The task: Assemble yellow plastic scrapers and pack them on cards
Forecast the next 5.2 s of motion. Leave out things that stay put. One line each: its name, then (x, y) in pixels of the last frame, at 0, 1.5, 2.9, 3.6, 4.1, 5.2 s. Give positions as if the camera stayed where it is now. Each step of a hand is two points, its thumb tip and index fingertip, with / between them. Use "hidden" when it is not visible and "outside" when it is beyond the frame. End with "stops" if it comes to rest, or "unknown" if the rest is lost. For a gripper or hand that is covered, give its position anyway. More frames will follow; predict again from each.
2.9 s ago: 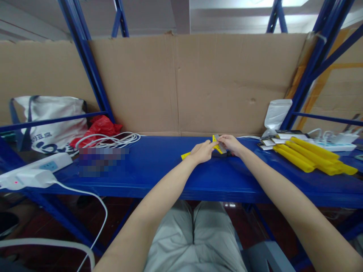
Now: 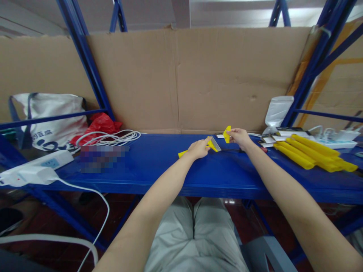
yellow plastic clamp plate: (227, 134) (216, 142) (215, 140) (218, 144) (220, 146) (221, 147)
left hand: (209, 148)/(211, 137) (210, 147)/(212, 140) (210, 145)/(211, 141) (212, 148)/(215, 144) (214, 150)/(217, 147) (215, 150)/(217, 147)
right hand: (226, 132)/(228, 133) (214, 140)/(218, 141) (239, 140)/(236, 138) (236, 142)/(232, 138) (234, 143)/(231, 139) (235, 144)/(234, 144)

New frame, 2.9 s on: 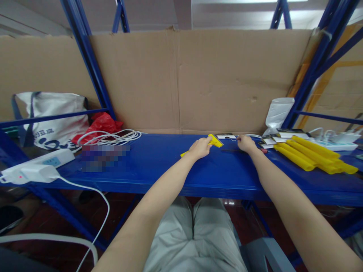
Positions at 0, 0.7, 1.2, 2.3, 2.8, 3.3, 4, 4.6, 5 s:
yellow plastic clamp plate: (216, 141) (219, 144) (221, 147) (221, 148) (221, 148) (221, 148) (220, 149) (219, 146) (216, 141)
left hand: (210, 145)/(212, 142) (213, 148)/(215, 145) (215, 151)/(217, 147) (215, 151)/(217, 148) (215, 151)/(218, 148) (215, 151)/(217, 148) (214, 150)/(217, 148) (213, 149)/(215, 146) (210, 146)/(212, 140)
right hand: (239, 141)/(236, 139) (237, 142)/(233, 139) (235, 143)/(231, 140) (236, 144)/(234, 145) (233, 144)/(234, 144) (233, 142)/(232, 142) (216, 141)/(217, 143) (215, 139)/(213, 134) (214, 141)/(214, 143)

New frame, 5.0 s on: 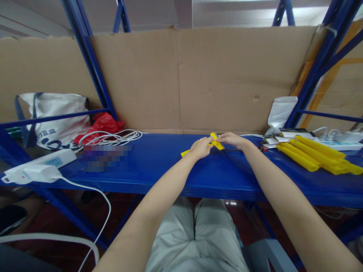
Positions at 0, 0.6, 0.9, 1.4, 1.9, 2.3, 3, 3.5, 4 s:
yellow T-shaped scraper body: (200, 147) (199, 147) (198, 138) (198, 148) stops
yellow plastic clamp plate: (217, 141) (215, 141) (209, 129) (202, 134) (205, 137) stops
left hand: (211, 146)/(214, 140) (208, 146)/(210, 136) (204, 135)/(206, 126) (205, 141)/(205, 139) (207, 144)/(207, 142) stops
right hand: (216, 140)/(215, 143) (215, 138)/(213, 140) (239, 135)/(234, 131) (237, 144)/(233, 140) (238, 144)/(234, 142) (240, 142)/(234, 142) (238, 143)/(235, 144) (231, 140)/(228, 138) (212, 141)/(212, 139)

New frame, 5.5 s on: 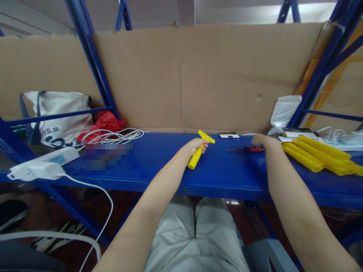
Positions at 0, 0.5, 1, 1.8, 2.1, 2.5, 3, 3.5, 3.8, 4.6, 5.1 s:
yellow plastic clamp plate: (206, 136) (206, 136) (206, 136) (204, 137) (202, 139) (202, 138) (202, 138) (200, 137) stops
red and black screwdriver: (253, 150) (241, 146) (230, 144) (235, 130) (236, 126) (232, 128) (231, 129) (228, 129) stops

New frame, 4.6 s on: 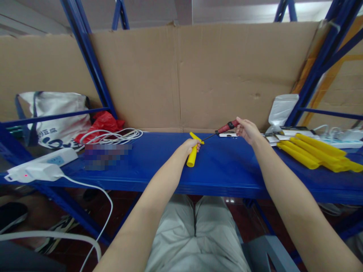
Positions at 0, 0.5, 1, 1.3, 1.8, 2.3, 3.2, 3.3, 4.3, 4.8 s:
right hand: (234, 116)/(239, 122) (238, 117)/(237, 122) (236, 116)/(238, 122) (235, 118)/(236, 121) (235, 116)/(237, 122) (234, 119)/(239, 123) (234, 118)/(239, 123) (235, 118)/(239, 123) (236, 123)/(239, 126) (235, 128)/(238, 130)

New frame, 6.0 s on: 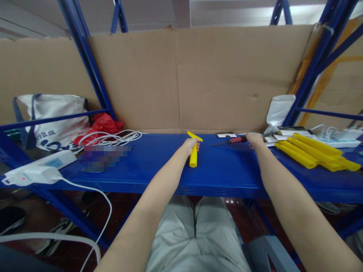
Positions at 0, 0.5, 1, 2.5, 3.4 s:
yellow plastic clamp plate: (195, 136) (195, 136) (195, 136) (198, 137) (205, 138)
red and black screwdriver: (235, 141) (243, 143) stops
left hand: (199, 140)/(200, 139) (199, 141)/(201, 139) (199, 140)/(201, 139) (203, 141)/(204, 140) (200, 147)/(208, 140)
right hand: (245, 134)/(245, 136) (257, 139)/(260, 141) (250, 134)/(250, 134) (232, 141)/(229, 138) (219, 140)/(217, 138)

